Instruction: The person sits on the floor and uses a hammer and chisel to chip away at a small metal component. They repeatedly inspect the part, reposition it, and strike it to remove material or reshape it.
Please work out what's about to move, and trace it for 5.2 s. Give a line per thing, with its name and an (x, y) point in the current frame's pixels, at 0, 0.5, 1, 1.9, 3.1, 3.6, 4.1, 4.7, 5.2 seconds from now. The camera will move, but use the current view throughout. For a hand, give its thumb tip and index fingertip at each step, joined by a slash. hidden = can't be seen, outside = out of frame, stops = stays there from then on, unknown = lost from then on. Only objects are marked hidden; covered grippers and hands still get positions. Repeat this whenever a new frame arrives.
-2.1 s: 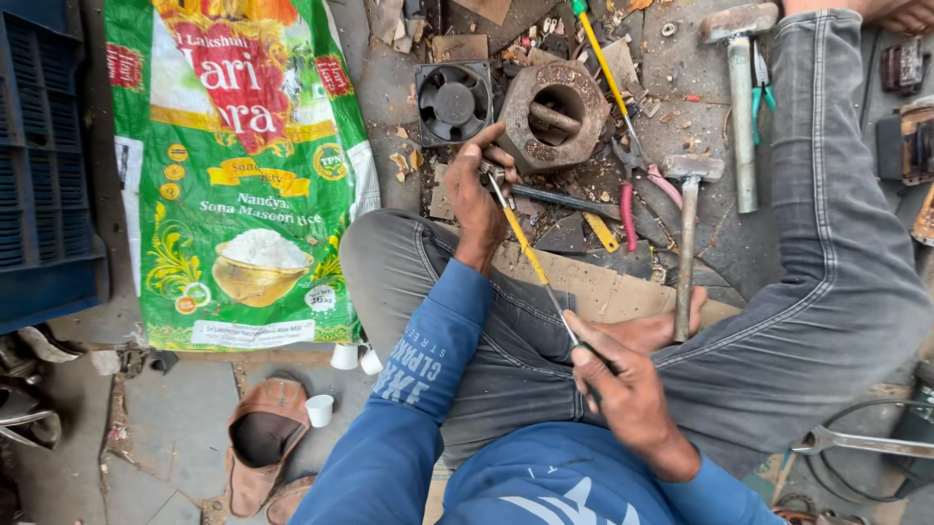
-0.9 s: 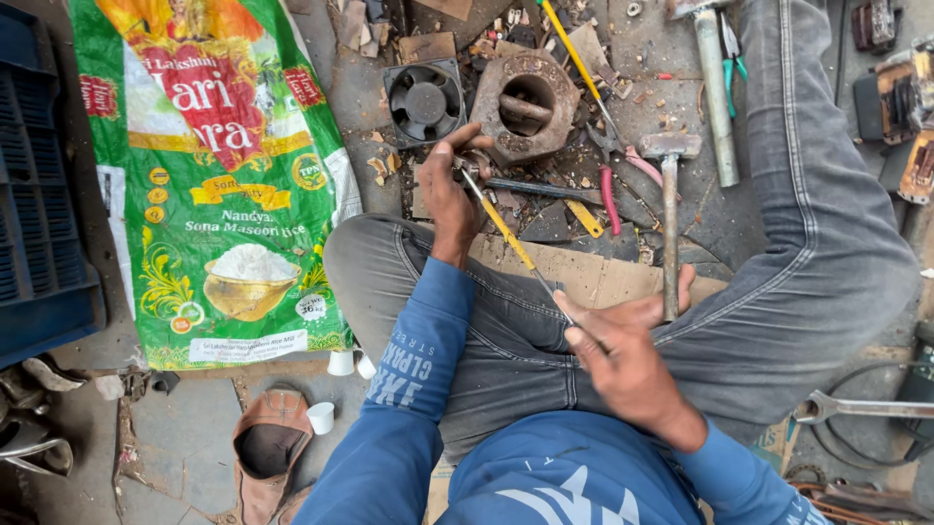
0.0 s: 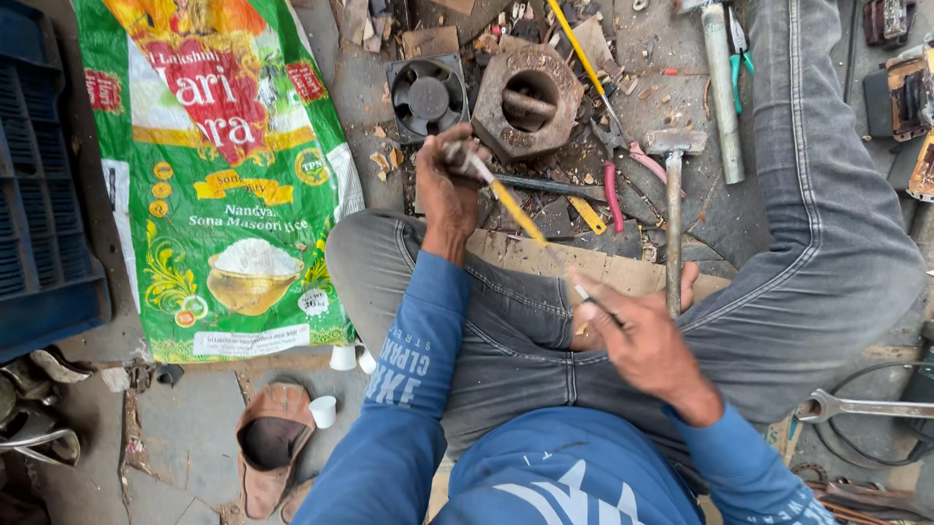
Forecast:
screwdriver with dark green handle and yellow shaft sleeve: (555, 255) (586, 244) (590, 245) (579, 252) (555, 263) (553, 267) (541, 260) (539, 259) (696, 154)
small metal component: (463, 156) (502, 133) (506, 148) (478, 144) (478, 156) (468, 154) (468, 154) (439, 161) (465, 144)
left hand: (431, 142)/(459, 132) (514, 153)/(494, 114) (521, 159)/(507, 127) (480, 149)/(480, 137) (460, 139)/(466, 144) (445, 138)/(456, 142) (447, 138)/(456, 138) (418, 144)/(433, 139) (468, 139)/(459, 128)
right hand: (584, 310)/(574, 275) (618, 305)/(610, 265) (626, 312)/(620, 275) (615, 308)/(603, 269) (585, 313)/(575, 276) (588, 311)/(570, 281) (576, 315)/(561, 280) (591, 296)/(582, 285) (676, 191)/(698, 181)

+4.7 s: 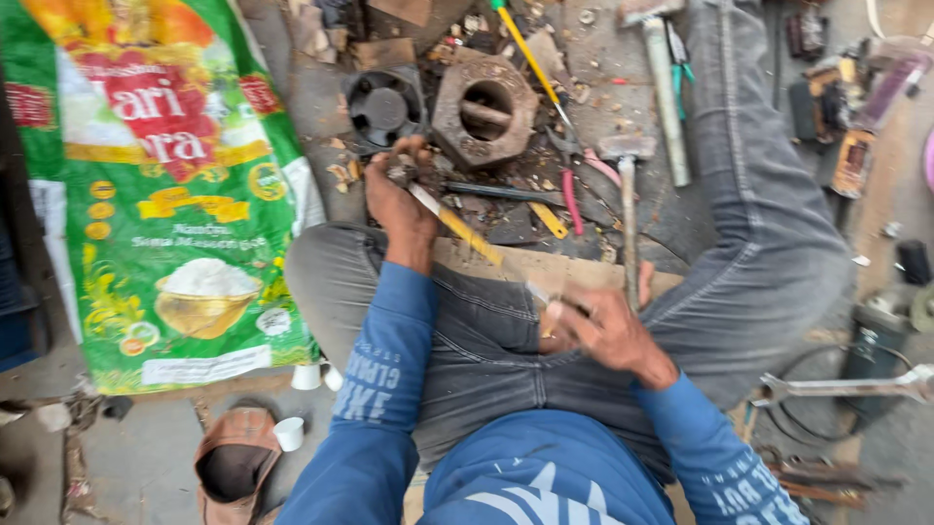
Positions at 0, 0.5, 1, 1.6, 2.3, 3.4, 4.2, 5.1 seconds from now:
screwdriver with dark green handle and yellow shaft sleeve: (504, 265) (648, 157) stops
small metal component: (401, 171) (426, 153) (431, 144) (464, 155) (484, 166) (476, 147) stops
pink-handled pliers: (578, 166) (578, 166) (575, 159) (577, 239) (531, 252) (580, 221) (558, 194) (531, 190)
left hand: (379, 154)/(394, 149) (429, 148)/(419, 137) (445, 143)/(436, 119) (484, 163)/(474, 121) (501, 192)/(488, 147) (494, 161)/(468, 135) (483, 160)/(472, 128) (483, 154)/(469, 127)
right hand: (557, 298)/(548, 288) (632, 193)/(652, 183) (548, 173)/(562, 177) (582, 240)/(555, 214) (565, 274)/(530, 267) (571, 235)/(584, 225) (552, 214)/(560, 198) (548, 216)/(556, 198)

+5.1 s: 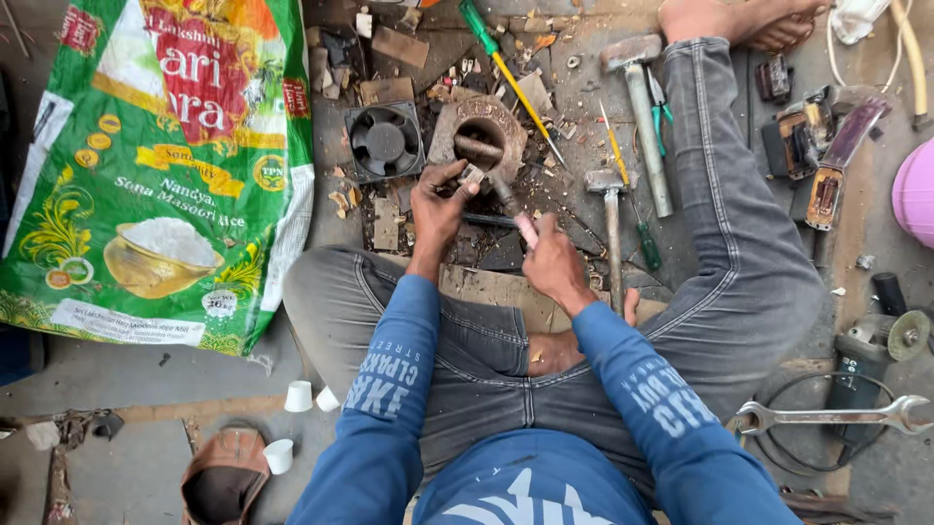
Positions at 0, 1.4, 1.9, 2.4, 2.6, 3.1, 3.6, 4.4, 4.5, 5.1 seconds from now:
small metal component: (471, 176) (465, 176) (464, 179) (463, 178) (465, 179) (464, 177) (464, 179) (463, 174) (469, 176) (494, 197)
pink-handled pliers: (521, 220) (517, 224) (525, 222) (501, 211) (529, 210) (506, 211) (521, 197) (547, 232) (549, 226) hidden
left hand: (477, 185)/(464, 160) (470, 178)/(459, 156) (469, 182)/(458, 160) (467, 180)/(459, 158) (467, 182)/(459, 160) (468, 180)/(457, 157) (467, 178)/(457, 155) (472, 186)/(461, 157) (479, 189)/(468, 160) (499, 209)/(497, 177)
right hand: (539, 245)/(547, 228) (523, 248)/(539, 224) (512, 239)/(528, 224) (508, 232)/(524, 212) (512, 221)/(528, 210) (512, 230)/(534, 211) (511, 213)/(529, 201) (532, 243)/(558, 224) (517, 223)/(535, 204) (512, 205)/(515, 194)

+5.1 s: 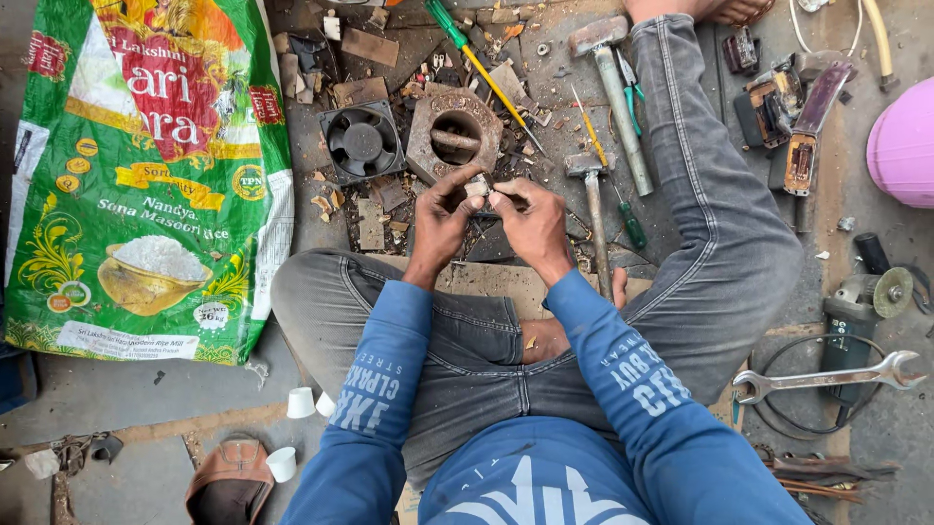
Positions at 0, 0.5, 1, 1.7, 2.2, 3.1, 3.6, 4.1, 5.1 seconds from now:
left hand: (484, 201)/(479, 170) (490, 200)/(486, 169) (490, 202)/(485, 170) (490, 201)/(482, 170) (485, 200)/(480, 173) (491, 208)/(487, 176) (500, 215)/(484, 169) (502, 209)/(494, 162) (495, 203)/(486, 153)

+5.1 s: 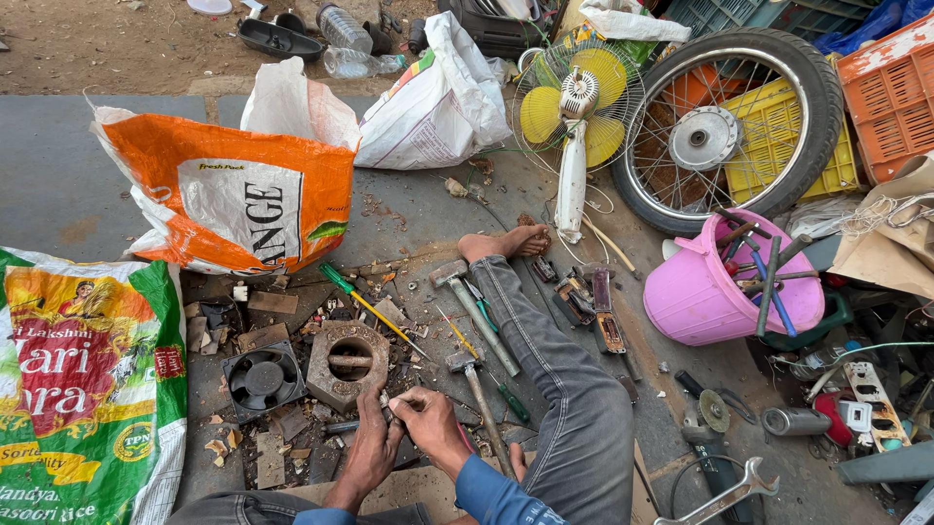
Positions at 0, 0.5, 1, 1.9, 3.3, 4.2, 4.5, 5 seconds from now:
small metal component: (385, 401) (385, 400) (385, 401) (384, 404) (376, 404) (363, 404) (358, 400) (357, 391)
small dark metal fragment: hidden hidden hidden hidden hidden (420, 389) (419, 374) (311, 112)
left hand: (397, 418)/(382, 374) (398, 410)/(381, 370) (400, 409)/(384, 373) (402, 411)/(383, 377) (400, 416)/(388, 382) (347, 410)/(366, 379) (347, 401)/(359, 377) (350, 391)/(359, 367)
right hand: (393, 404)/(392, 406) (393, 398)/(392, 399) (394, 396)/(391, 398) (394, 404)/(393, 400) (390, 404)/(390, 399) (432, 383)/(421, 380) (431, 350)/(414, 351) (383, 140)/(371, 140)

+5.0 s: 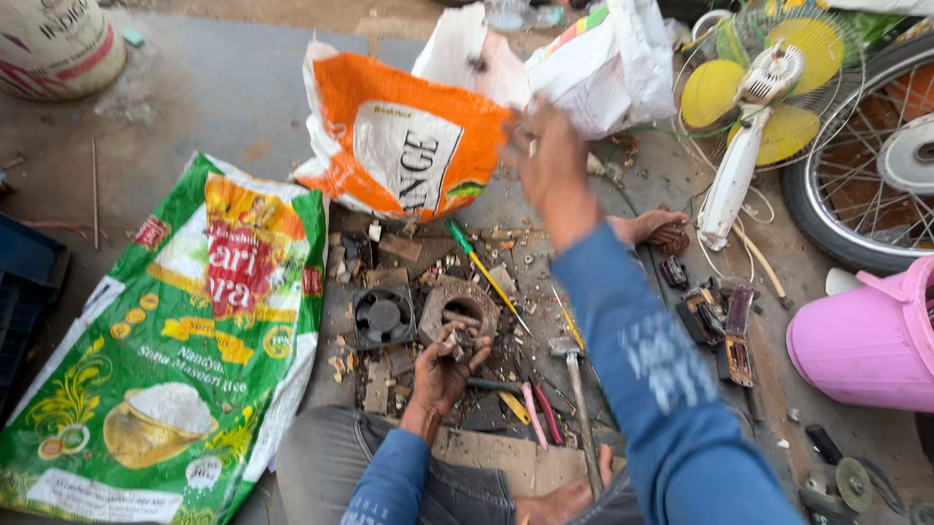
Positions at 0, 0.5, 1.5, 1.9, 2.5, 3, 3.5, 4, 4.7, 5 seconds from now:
small metal component: (457, 344) (465, 348) (475, 350) (468, 353) (475, 364) (484, 363) (490, 364) (499, 360) (490, 372) (489, 373)
left hand: (451, 342)/(462, 323) (451, 338)/(471, 321) (467, 343)/(481, 329) (459, 342)/(482, 327) (465, 349)/(487, 327) (469, 345)/(493, 338) (486, 358)/(501, 348) (486, 365)/(503, 355) (482, 358)/(503, 356) (480, 355)/(499, 365)
right hand: (542, 103)/(528, 100) (495, 352)/(490, 339) (509, 298)/(510, 296) (581, 108)/(582, 118) (477, 387)/(480, 329) (489, 383)/(487, 333) (494, 389)/(489, 338) (503, 382)/(503, 334) (498, 370)/(494, 346) (509, 368)/(492, 355)

